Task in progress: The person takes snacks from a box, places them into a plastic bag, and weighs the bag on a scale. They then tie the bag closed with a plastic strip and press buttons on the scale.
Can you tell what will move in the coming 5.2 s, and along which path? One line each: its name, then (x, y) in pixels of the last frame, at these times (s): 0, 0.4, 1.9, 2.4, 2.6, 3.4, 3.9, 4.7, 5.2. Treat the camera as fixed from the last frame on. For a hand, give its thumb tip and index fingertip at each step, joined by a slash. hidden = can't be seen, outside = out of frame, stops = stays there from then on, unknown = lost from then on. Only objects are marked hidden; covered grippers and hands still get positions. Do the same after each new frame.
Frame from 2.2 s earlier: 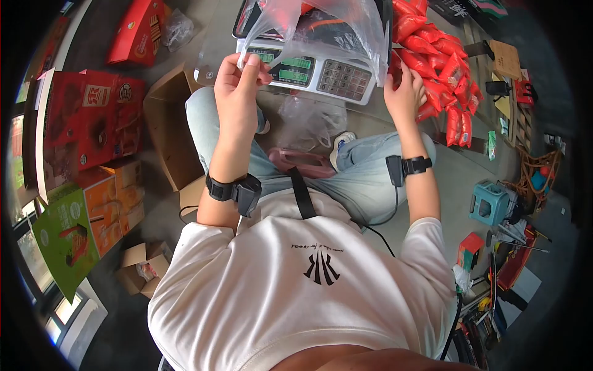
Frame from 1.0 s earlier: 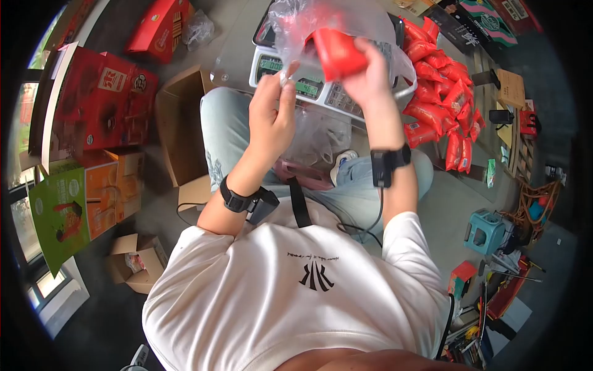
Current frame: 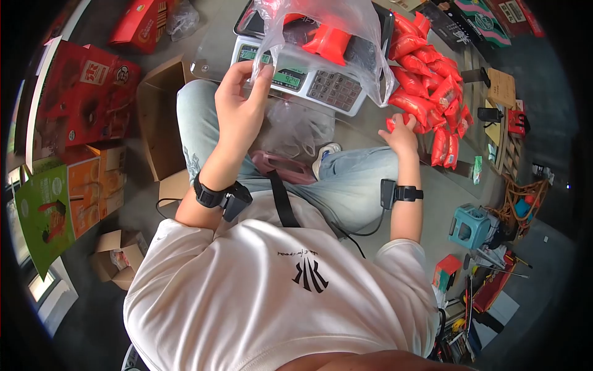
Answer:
clear plastic bag: (324, 32) (322, 30) (328, 30) (325, 54) (322, 70) (297, 2) outside (341, 1) (371, 8)
red snack packet: (401, 122) (388, 133) hidden hidden hidden hidden hidden hidden hidden
red snack packet: (410, 105) (410, 105) (392, 98) (359, 135) (348, 107) (341, 22) hidden hidden hidden
left hand: (269, 71)/(266, 68) (270, 80)/(268, 77) (268, 75)/(274, 75) (258, 77)/(263, 77) (262, 80)/(268, 79) (269, 49)/(285, 11) (248, 21)/outside outside outside
right hand: (383, 130)/(397, 114) (358, 148)/(386, 145) (382, 116)/(401, 109) (367, 147)/(378, 129) (354, 119)/(365, 103) (365, 28)/(358, 20) (307, 46)/(318, 21) outside (438, 58)/(436, 51)

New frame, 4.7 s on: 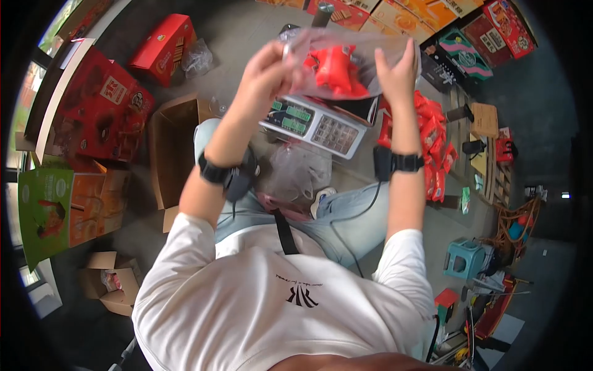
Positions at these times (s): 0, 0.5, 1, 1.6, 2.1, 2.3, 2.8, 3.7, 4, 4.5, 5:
clear plastic bag: (345, 63) (366, 68) (350, 84) (353, 88) (355, 92) (352, 91) (353, 94) (363, 99) (362, 99) (350, 87) (345, 76)
red snack packet: (385, 130) (385, 130) (397, 134) (343, 82) hidden hidden hidden hidden hidden hidden hidden
left hand: (283, 53)/(288, 54) (320, 51)/(320, 50) (305, 87)/(310, 87) (314, 114)/(331, 89) (312, 107)/(330, 82) (302, 102)/(319, 78) (300, 96)/(318, 71) (300, 92)/(316, 69) (291, 90)/(312, 70) (295, 85)/(305, 80) (299, 69)/(287, 69)
right hand: (378, 50)/(412, 38) (418, 102)/(417, 97) (394, 135)/(400, 140) (351, 84)/(359, 76) (347, 161)/(348, 142) (346, 158)/(348, 133) (343, 156)/(344, 135) (328, 159)/(325, 139) (322, 162)/(317, 143) (377, 130)/(393, 128) (400, 105)/(398, 102)

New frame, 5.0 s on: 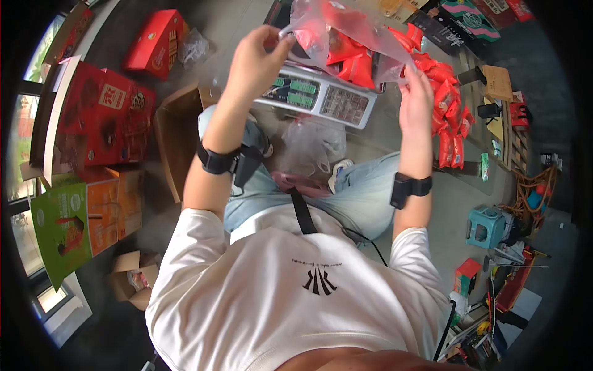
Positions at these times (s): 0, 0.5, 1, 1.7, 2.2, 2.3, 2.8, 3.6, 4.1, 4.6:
clear plastic bag: (345, 42) (322, 20) (337, 22) (342, 47) (342, 44) (340, 41) (323, 39) (317, 42) stops
left hand: (293, 40)/(281, 42) outside outside (346, 71)/(347, 71) (349, 77)/(348, 59) (344, 72)/(346, 59) (333, 89)/(333, 82) (318, 85)/(317, 79) (317, 86)/(315, 84) (325, 96)/(324, 92)
right hand: (409, 68)/(407, 65) outside outside (366, 70)/(361, 63) (346, 79)/(345, 73) (344, 82)/(342, 72) (352, 87)/(352, 83) (322, 105)/(326, 90) (330, 107)/(329, 98) (339, 111)/(336, 104)

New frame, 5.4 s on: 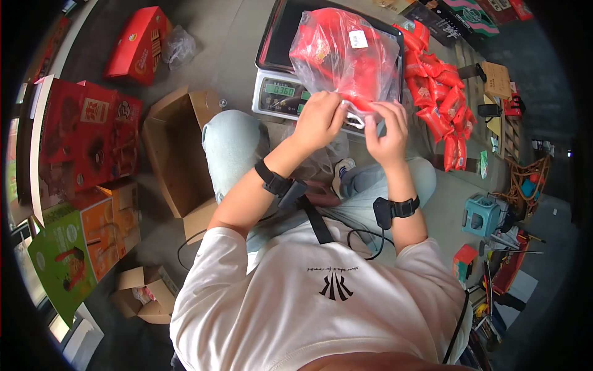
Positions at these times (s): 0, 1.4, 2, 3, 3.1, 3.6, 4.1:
clear plastic bag: (343, 56) (345, 63) (349, 56) (357, 11) outside (359, 28) (358, 31)
left hand: (343, 107)/(341, 107) (341, 114)/(344, 106) (359, 88)/(357, 84) outside outside (327, 8)/(326, 16) (230, 54)/(233, 55)
right hand: (370, 118)/(374, 104) (353, 131)/(355, 122) (362, 104)/(373, 100) (456, 24)/(440, 32) (466, 22)/(451, 28) (426, 68)/(410, 70) (418, 85)/(420, 82)

